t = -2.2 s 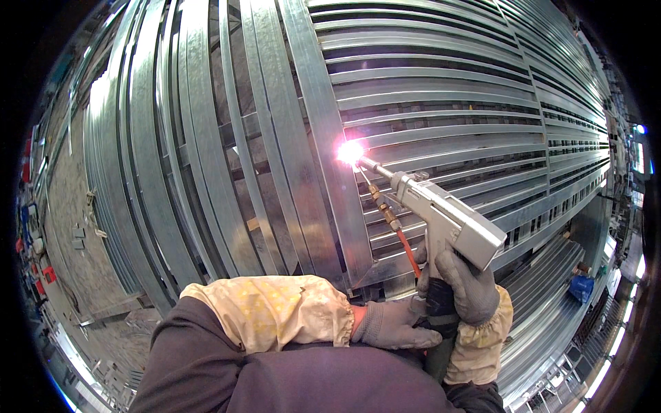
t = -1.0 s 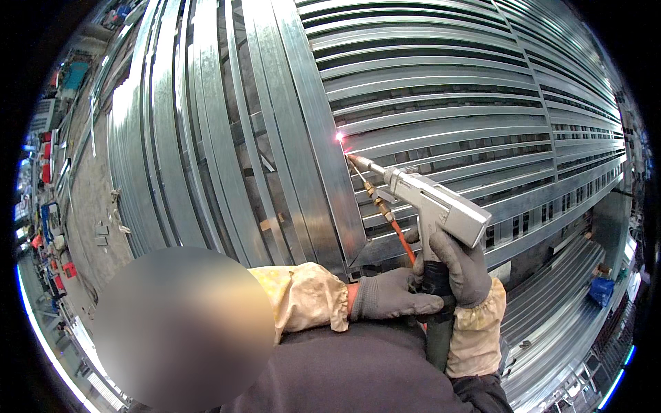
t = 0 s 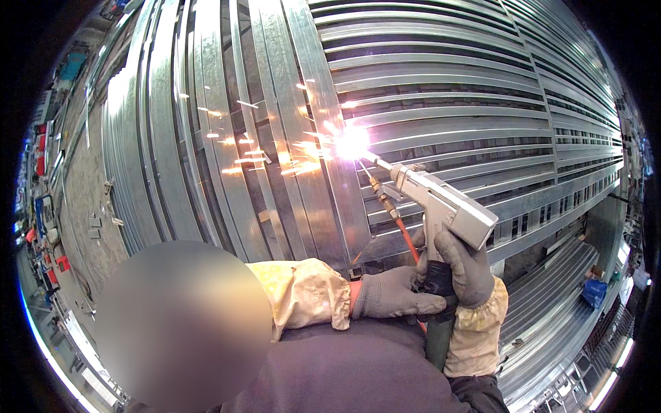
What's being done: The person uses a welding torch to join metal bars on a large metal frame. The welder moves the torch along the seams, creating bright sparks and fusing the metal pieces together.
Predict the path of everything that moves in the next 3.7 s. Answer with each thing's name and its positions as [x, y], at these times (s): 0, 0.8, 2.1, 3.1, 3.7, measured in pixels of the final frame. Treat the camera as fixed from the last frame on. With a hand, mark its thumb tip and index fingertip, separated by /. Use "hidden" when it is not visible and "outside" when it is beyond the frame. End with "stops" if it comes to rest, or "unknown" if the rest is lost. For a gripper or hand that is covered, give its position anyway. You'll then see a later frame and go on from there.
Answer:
silver handheld welding torch: [439, 204] [440, 206] [438, 211] [440, 216] [439, 219]
left hand: [444, 300]/[441, 303] [445, 301]/[443, 303] [443, 307]/[442, 309] [443, 311]/[441, 311] [440, 314]/[438, 307]
right hand: [436, 235]/[429, 218] [435, 236]/[428, 220] [433, 243]/[429, 225] [435, 245]/[427, 234] [435, 247]/[426, 235]

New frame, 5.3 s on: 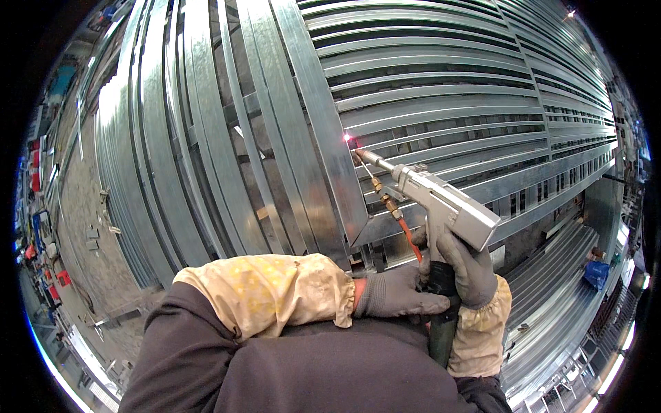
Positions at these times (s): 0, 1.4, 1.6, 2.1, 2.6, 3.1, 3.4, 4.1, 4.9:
silver handheld welding torch: [441, 205] [436, 206] [436, 207] [437, 210] [436, 212] [444, 222] [441, 221] stops
left hand: [441, 305]/[447, 297] [440, 305]/[444, 295] [440, 308]/[443, 295] [437, 307]/[439, 301] [440, 307]/[441, 300] [445, 315]/[450, 308] [445, 314]/[450, 307] [446, 313]/[447, 312] [441, 316]/[436, 317]
right hand: [440, 236]/[435, 215] [431, 236]/[424, 224] [434, 238]/[424, 226] [433, 239]/[424, 232] [434, 241]/[423, 230] [443, 251]/[433, 237] [440, 249]/[428, 242] [440, 248]/[427, 252] [438, 252]/[426, 253]

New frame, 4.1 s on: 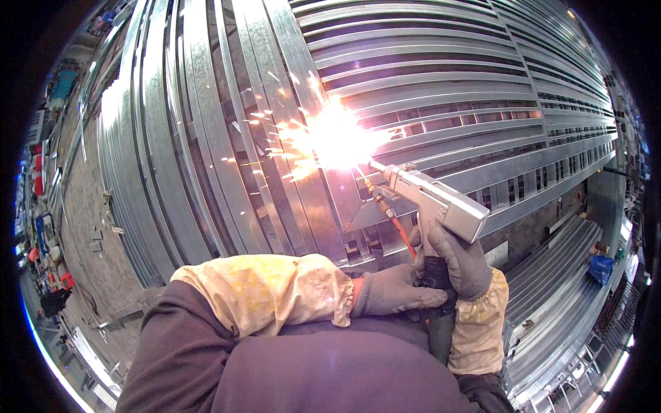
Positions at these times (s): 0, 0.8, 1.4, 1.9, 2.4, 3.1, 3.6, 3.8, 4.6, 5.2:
silver handheld welding torch: [433, 202] [432, 206] [433, 209] [434, 212] [434, 215] [431, 217] [519, 242] [529, 254] [447, 229] [441, 220]
left hand: [443, 297]/[445, 298] [438, 301]/[434, 304] [430, 308]/[437, 304] [433, 305]/[440, 304] [432, 310]/[440, 307] [432, 311]/[441, 307] [486, 352]/[488, 329] [485, 365]/[485, 336] [453, 303]/[449, 303] [450, 300]/[447, 295]
right hand: [432, 226]/[419, 232] [431, 230]/[419, 233] [432, 234]/[420, 237] [432, 236]/[420, 238] [433, 240]/[422, 240] [432, 246]/[420, 240] [517, 295]/[504, 258] [525, 307]/[513, 271] [449, 261]/[440, 247] [446, 252]/[436, 239]

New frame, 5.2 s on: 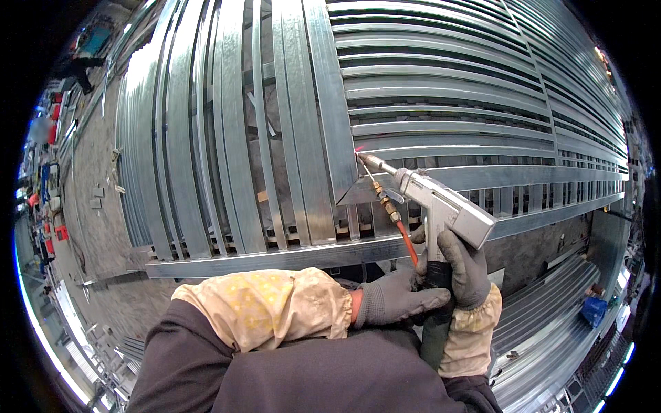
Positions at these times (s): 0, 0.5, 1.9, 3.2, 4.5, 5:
silver handheld welding torch: [439, 205] [438, 205] [439, 207] [439, 213] [441, 217] [443, 222]
left hand: [439, 296]/[436, 293] [444, 288]/[429, 302] [443, 292]/[435, 300] [446, 294]/[436, 306] [445, 299]/[429, 312] [438, 311]/[439, 307]
right hand: [440, 235]/[431, 224] [443, 228]/[427, 230] [442, 234]/[431, 226] [440, 242]/[428, 235] [441, 243]/[428, 235] [441, 252]/[437, 235]

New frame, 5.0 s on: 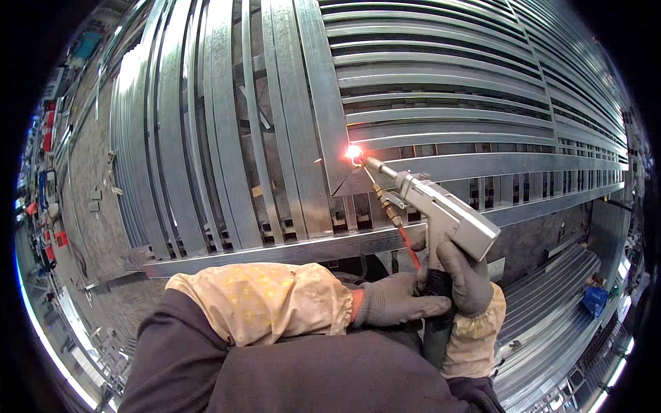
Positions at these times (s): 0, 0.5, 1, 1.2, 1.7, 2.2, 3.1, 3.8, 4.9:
left hand: [439, 304]/[440, 300] [442, 299]/[435, 299] [439, 295]/[436, 292] [435, 295]/[432, 298] [440, 297]/[440, 294] [435, 298]/[433, 301] [439, 298]/[436, 301] [440, 306]/[442, 298] [326, 336]/[337, 310]
right hand: [441, 244]/[437, 226] [439, 241]/[432, 231] [435, 235]/[428, 218] [433, 234]/[428, 218] [437, 232]/[425, 219] [435, 234]/[426, 221] [435, 238]/[426, 223] [444, 246]/[437, 227] unknown

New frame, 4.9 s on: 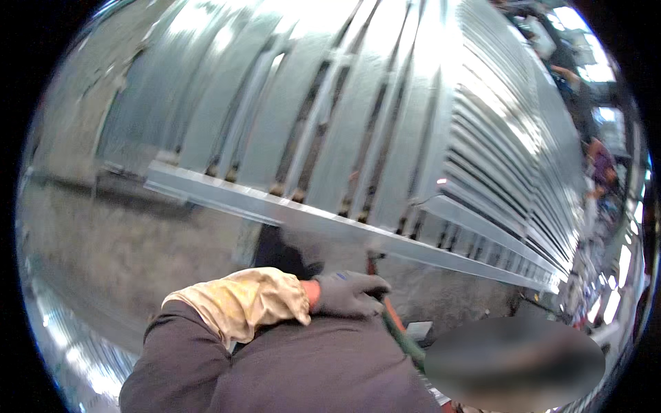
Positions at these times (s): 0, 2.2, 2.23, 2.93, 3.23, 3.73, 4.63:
silver handheld welding torch: hidden outside outside [449, 266] [443, 259] stops
left hand: [376, 310]/[385, 290] outside outside/[363, 410] [348, 335]/[362, 322] [346, 325]/[358, 313] [352, 321]/[362, 311] [352, 324]/[358, 311]
right hand: [604, 324]/[595, 302] outside outside/[471, 411] [449, 264]/[445, 258] [444, 256]/[439, 252] [442, 255]/[436, 251] [438, 255]/[429, 251]

